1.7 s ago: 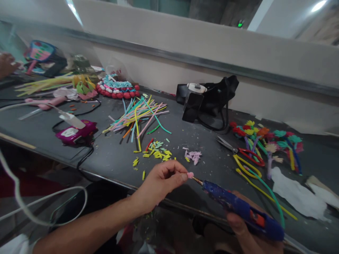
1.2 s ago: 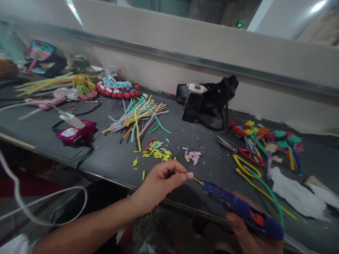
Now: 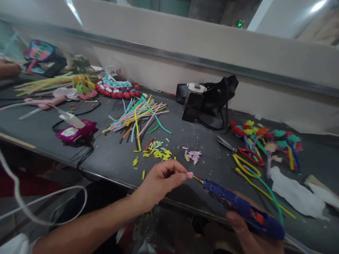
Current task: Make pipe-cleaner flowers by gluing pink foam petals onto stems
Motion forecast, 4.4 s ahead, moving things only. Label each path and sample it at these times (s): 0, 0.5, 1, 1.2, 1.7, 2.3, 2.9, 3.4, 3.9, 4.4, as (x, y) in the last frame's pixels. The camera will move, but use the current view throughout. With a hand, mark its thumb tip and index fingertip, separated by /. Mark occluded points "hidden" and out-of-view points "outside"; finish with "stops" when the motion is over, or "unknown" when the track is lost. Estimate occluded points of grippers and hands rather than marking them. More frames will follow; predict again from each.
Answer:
blue hot glue gun: (240, 207) (239, 209) (240, 210) (239, 209) (244, 208) (241, 204) (236, 206) (235, 205) (235, 206) (246, 191)
right hand: (227, 210)/(238, 227) (225, 214)/(231, 225) (225, 212)/(233, 227) (223, 212)/(233, 227) (228, 210)/(236, 226) (229, 208)/(224, 207) (224, 211)/(228, 221) (220, 211)/(230, 224) (219, 211)/(230, 224) (228, 190)/(227, 193)

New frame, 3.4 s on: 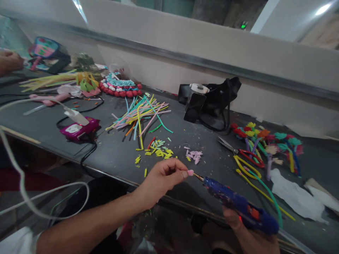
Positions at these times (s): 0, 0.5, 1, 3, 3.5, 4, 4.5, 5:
blue hot glue gun: (238, 202) (238, 203) (249, 189) (223, 172) (224, 185) stops
pink pipe-cleaner stem with coiled bud: (190, 172) (190, 172) (189, 170) (179, 160) (176, 157) (180, 158) (191, 166) (193, 168)
small pale pink petal piece: hidden hidden hidden hidden hidden (191, 163) (198, 170) (198, 171)
left hand: (192, 171)/(188, 177) (192, 172)/(188, 176) (190, 170)/(186, 173) (180, 160)/(178, 164) (177, 157)/(174, 160) (181, 158)/(179, 161) (192, 167)/(189, 168) (192, 168)/(190, 170)
right hand: (222, 209)/(230, 222) (221, 209)/(231, 222) (230, 190)/(228, 193) (225, 170)/(225, 185) (189, 146)/(188, 147) (196, 165)/(192, 165) (205, 172)/(205, 161) (205, 173)/(205, 162)

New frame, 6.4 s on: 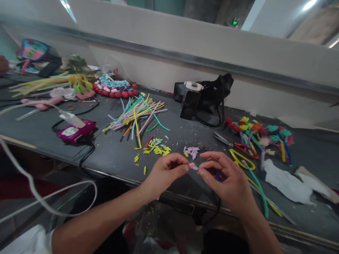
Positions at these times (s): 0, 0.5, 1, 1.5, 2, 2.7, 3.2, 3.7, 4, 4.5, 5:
pink pipe-cleaner stem with coiled bud: (191, 166) (192, 168) (192, 169) (192, 166) (192, 168) (192, 166) (192, 165) (194, 172) (194, 174) (194, 171) (194, 171)
left hand: (192, 167)/(189, 168) (192, 170)/(191, 171) (192, 172)/(190, 173) (191, 168)/(190, 168) (192, 170)/(192, 170) (191, 168)/(190, 168) (191, 164)/(190, 169) (195, 171)/(191, 178) (195, 172)/(191, 178) (194, 170)/(191, 176) (195, 170)/(191, 175)
right hand: (202, 169)/(201, 158) (202, 170)/(199, 161) (201, 170)/(199, 162) (200, 172)/(199, 168) (200, 171)/(199, 174) (206, 170)/(207, 164) (208, 168)/(207, 165) (204, 170)/(201, 171) (204, 172)/(200, 174) (205, 172)/(201, 170) (200, 172)/(199, 174)

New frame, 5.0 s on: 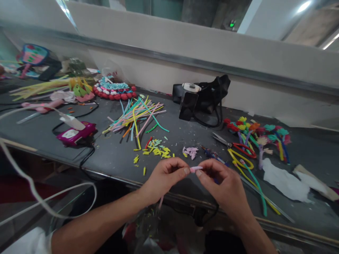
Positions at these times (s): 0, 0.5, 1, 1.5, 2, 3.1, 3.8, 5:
blue hot glue gun: (215, 157) (215, 157) (215, 157) (215, 157) (215, 157) (218, 165) (223, 164) (234, 184)
pink pipe-cleaner stem with coiled bud: (192, 170) (191, 167) (186, 162) (191, 166) (180, 152) (186, 159) (187, 156) (188, 160)
small pale pink petal piece: (198, 168) (196, 163) (191, 160) (197, 164) (183, 146) (190, 156) (189, 153) (192, 156)
left hand: (193, 170)/(189, 174) (190, 166)/(188, 172) (186, 161)/(184, 166) (190, 165)/(187, 169) (180, 153)/(180, 160) (187, 161)/(184, 164) (187, 158)/(188, 165) (188, 160)/(187, 167)
right hand: (198, 171)/(197, 173) (206, 172)/(207, 177) (194, 188)/(192, 190) (200, 173)/(200, 181) (178, 219)/(178, 226) (218, 170)/(227, 179) (221, 167)/(224, 174) (223, 188)/(221, 186)

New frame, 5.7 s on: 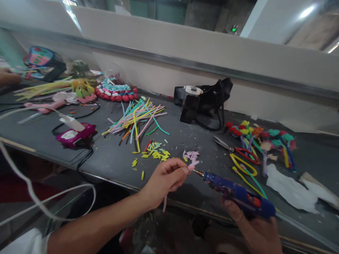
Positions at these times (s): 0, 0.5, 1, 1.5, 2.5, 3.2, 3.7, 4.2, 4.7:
blue hot glue gun: (238, 195) (238, 194) (238, 193) (238, 193) (233, 170) (224, 168) (227, 165) (221, 170) (219, 159)
pink pipe-cleaner stem with coiled bud: (190, 167) (190, 168) (191, 168) (191, 168) (184, 161) (182, 162) (182, 163) (179, 160) (178, 158)
small pale pink petal piece: (194, 164) (195, 164) (195, 164) (195, 164) (187, 156) (185, 157) (186, 158) (182, 156) (181, 152)
left hand: (190, 168)/(188, 174) (190, 169)/(189, 175) (190, 169)/(188, 174) (190, 169)/(188, 175) (183, 164)/(182, 170) (181, 165)/(180, 171) (182, 166)/(180, 172) (178, 164)/(177, 170) (177, 160)/(175, 167)
right hand: (227, 198)/(225, 202) (226, 197)/(225, 196) (226, 196)/(226, 196) (225, 197)/(225, 192) (224, 168)/(224, 173) (219, 166)/(218, 165) (221, 166)/(220, 173) (228, 161)/(226, 175) (194, 158)/(196, 163)

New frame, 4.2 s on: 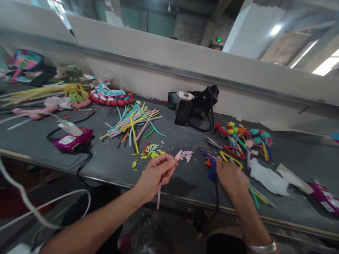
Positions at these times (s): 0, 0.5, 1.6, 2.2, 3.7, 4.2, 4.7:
blue hot glue gun: (212, 164) (211, 155) stops
pink pipe-cleaner stem with coiled bud: (177, 157) (176, 155) (187, 160) stops
small pale pink petal piece: (180, 153) (178, 150) (190, 156) (191, 158) stops
small pale pink petal piece: hidden (188, 157) (192, 163) stops
left hand: (176, 160)/(176, 166) (175, 157)/(174, 164) (186, 160)/(186, 166) stops
right hand: (218, 157)/(218, 170) (189, 157)/(191, 161) (195, 164)/(197, 160) (194, 165)/(195, 162) (194, 165)/(194, 164) (195, 164)/(194, 165) (194, 168)/(195, 159)

